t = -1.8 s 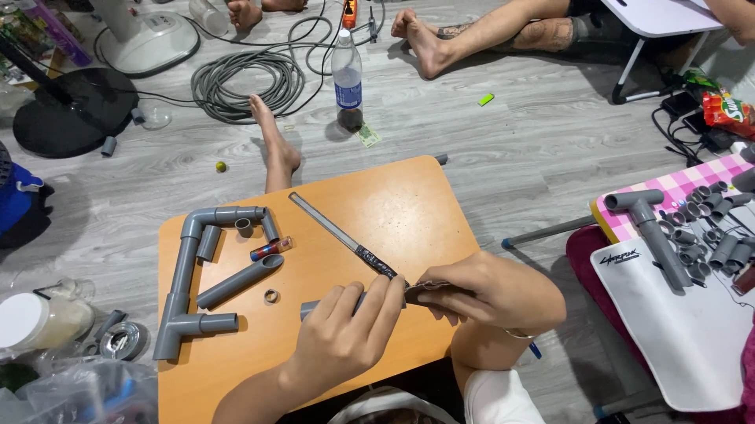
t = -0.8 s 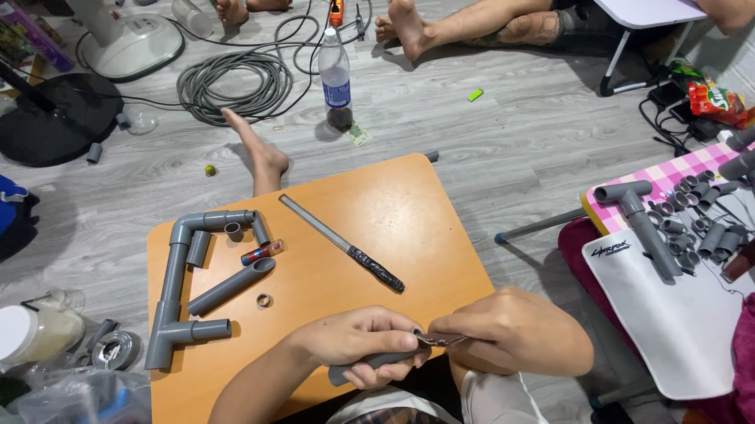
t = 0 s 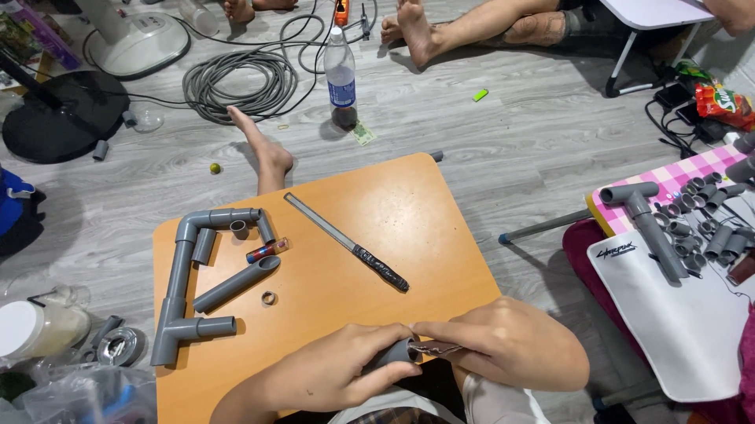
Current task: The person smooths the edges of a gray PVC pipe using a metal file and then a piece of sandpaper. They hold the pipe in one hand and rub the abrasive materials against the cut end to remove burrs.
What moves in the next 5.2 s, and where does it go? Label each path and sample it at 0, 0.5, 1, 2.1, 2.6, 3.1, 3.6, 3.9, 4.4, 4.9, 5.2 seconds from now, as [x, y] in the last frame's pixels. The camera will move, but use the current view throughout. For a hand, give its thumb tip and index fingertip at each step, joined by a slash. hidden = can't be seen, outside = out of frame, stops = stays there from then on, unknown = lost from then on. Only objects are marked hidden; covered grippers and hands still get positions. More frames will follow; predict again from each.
short gray PVC pipe: [387, 355] [381, 364] [369, 361] [308, 299] [353, 310] [342, 309] [344, 313] [353, 323] [388, 344] [374, 328] [381, 340]
folded brown sandpaper: [434, 349] [433, 352] [419, 347] [401, 285] [398, 299] [383, 295] [387, 300] [394, 313] [434, 347] [424, 319] [422, 333]
left hand: [406, 370]/[413, 359] [403, 382]/[413, 357] [391, 379]/[395, 362] [353, 298]/[360, 289] [363, 321]/[363, 291] [359, 318]/[351, 298] [360, 322]/[351, 302] [369, 332]/[360, 324] [402, 347]/[405, 363] [396, 333]/[396, 339] [394, 350]/[396, 322]
right hand: [455, 360]/[418, 328] [442, 364]/[413, 339] [421, 360]/[403, 339] [395, 304]/[387, 292] [404, 313]/[393, 303] [382, 308]/[385, 302] [384, 313]/[387, 304] [398, 325]/[392, 318] [450, 352]/[431, 340] [432, 331]/[421, 322] [428, 343]/[421, 331]

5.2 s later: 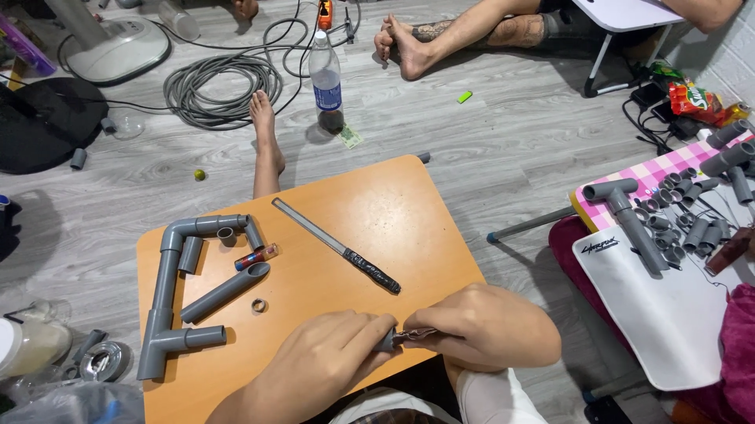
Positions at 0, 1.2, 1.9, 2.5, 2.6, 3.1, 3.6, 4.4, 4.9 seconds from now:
short gray PVC pipe: [375, 344] [369, 333] [367, 329] [353, 306] [351, 301] [290, 288] [290, 294] [296, 300] [291, 284]
folded brown sandpaper: [416, 336] [409, 323] [405, 317] [380, 295] [376, 290] [371, 285] [368, 283] [363, 271] [365, 275]
left hand: [388, 354]/[390, 326] [380, 345]/[377, 319] [378, 339]/[373, 316] [360, 315]/[349, 308] [357, 308]/[345, 302] [337, 294]/[337, 267] [334, 295]/[333, 273] [339, 297]/[334, 271] [316, 297]/[314, 262]
right hand: [423, 346]/[416, 334] [410, 336]/[413, 328] [404, 330]/[409, 324] [380, 308]/[386, 305] [375, 302]/[380, 296] [371, 300]/[357, 275] [363, 307]/[359, 271] [368, 292]/[358, 257] [355, 305]/[353, 261]

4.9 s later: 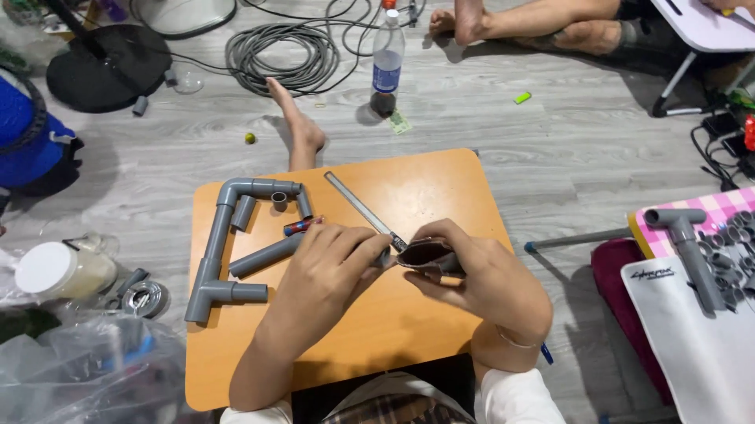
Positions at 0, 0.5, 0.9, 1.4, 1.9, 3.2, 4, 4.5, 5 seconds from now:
short gray PVC pipe: [360, 253] [365, 264] [367, 260] [362, 253] [373, 269] [375, 270] [373, 261] [356, 237] [399, 225]
folded brown sandpaper: [431, 257] [451, 266] [419, 261] [433, 276] [439, 287] [432, 287] [418, 314] [443, 283] [469, 197]
left hand: [381, 270]/[387, 235] [383, 278]/[378, 245] [386, 275]/[380, 245] [386, 266]/[366, 235] [390, 285]/[391, 248] [396, 284]/[390, 250] [384, 276]/[379, 241] [378, 251]/[363, 218] [398, 255]/[389, 208]
right hand: [415, 285]/[421, 241] [431, 278]/[444, 246] [416, 275]/[407, 241] [430, 292]/[414, 261] [435, 300]/[420, 270] [426, 298]/[411, 267] [428, 319]/[407, 285] [433, 304]/[438, 241] [431, 228]/[441, 177]

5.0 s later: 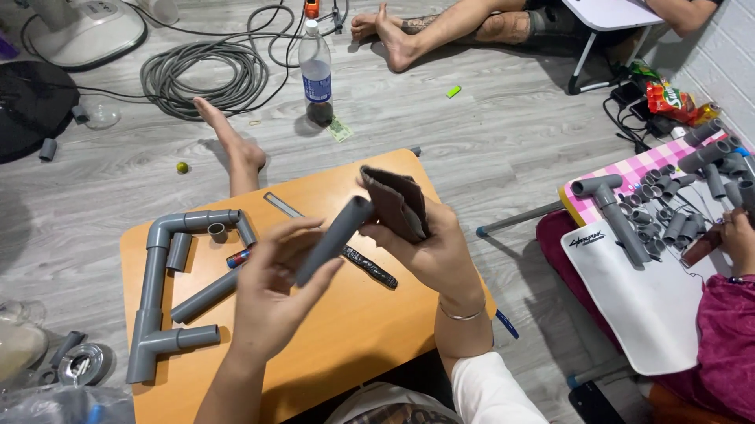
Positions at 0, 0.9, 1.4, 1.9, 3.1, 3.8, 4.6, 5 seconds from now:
short gray PVC pipe: [333, 241] [346, 276] hidden hidden [332, 278] [341, 279] [342, 259] [251, 230]
folded brown sandpaper: [395, 203] [324, 249] [343, 279] [343, 275] [389, 270] [425, 292] [396, 253] [335, 302]
left hand: [337, 272]/[319, 226] [362, 274]/[359, 265] [364, 284]/[366, 286] [369, 284]/[364, 300] [353, 282]/[353, 268] [343, 272]/[349, 253] [343, 266]/[339, 228] [270, 233]/[255, 209]
right hand: [365, 239]/[364, 188] [327, 251]/[314, 216] [333, 269]/[314, 245] [345, 266]/[321, 243] [380, 302]/[367, 278] [422, 317]/[406, 297] [396, 278]/[381, 244] [362, 313]/[324, 292]

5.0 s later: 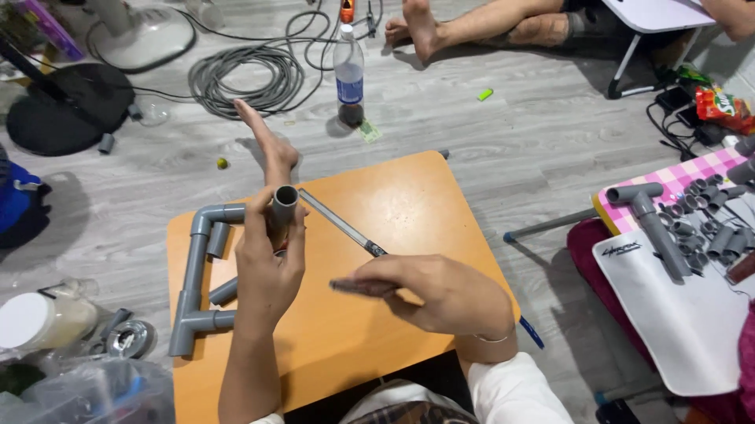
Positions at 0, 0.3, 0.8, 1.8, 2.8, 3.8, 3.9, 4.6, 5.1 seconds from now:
short gray PVC pipe: [282, 212] [286, 225] [342, 260] [349, 249] [343, 257] hidden hidden [315, 293] [336, 279]
folded brown sandpaper: [361, 286] [339, 310] [386, 253] [413, 211] [378, 236] [342, 301] [342, 302] [390, 245] [415, 243]
left hand: [300, 216]/[287, 191] [307, 231]/[304, 191] [353, 270]/[354, 237] [352, 249]/[363, 229] [352, 268]/[357, 242] [357, 333]/[351, 285] [356, 335]/[350, 285] [374, 291]/[332, 282] [392, 330]/[348, 268]
right hand: [386, 299]/[351, 276] [380, 327]/[332, 307] [376, 278]/[370, 221] [400, 207]/[404, 176] [375, 243]/[368, 205] [352, 323]/[346, 277] [352, 325]/[347, 278] [386, 256]/[409, 227] [417, 249]/[420, 225]

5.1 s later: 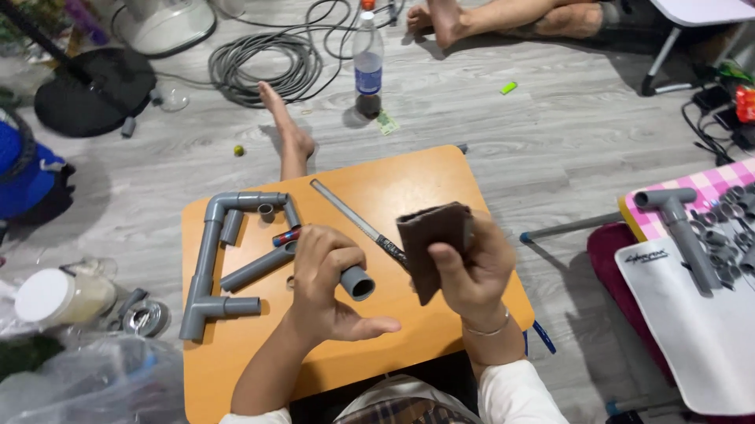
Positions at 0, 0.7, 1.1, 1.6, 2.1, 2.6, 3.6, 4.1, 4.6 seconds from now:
short gray PVC pipe: [352, 278] [353, 286] [350, 288] [352, 284] hidden hidden hidden [346, 303] [338, 276]
folded brown sandpaper: [433, 245] [388, 272] [402, 255] [389, 270] [376, 285] [372, 291] [371, 288] [403, 309] [371, 297]
left hand: [407, 332]/[364, 268] [400, 315]/[374, 264] [398, 299]/[365, 270] [403, 313]/[366, 263] [408, 322]/[387, 257] [399, 345]/[383, 261] [397, 316]/[376, 269] [400, 350]/[357, 283] [396, 329]/[378, 270]
right hand: [434, 251]/[439, 227] [393, 276]/[396, 251] [407, 258]/[411, 240] [398, 274]/[397, 248] [378, 301]/[363, 252] [377, 295]/[366, 259] [374, 293]/[372, 258] [395, 305]/[409, 282] [374, 304]/[371, 268]

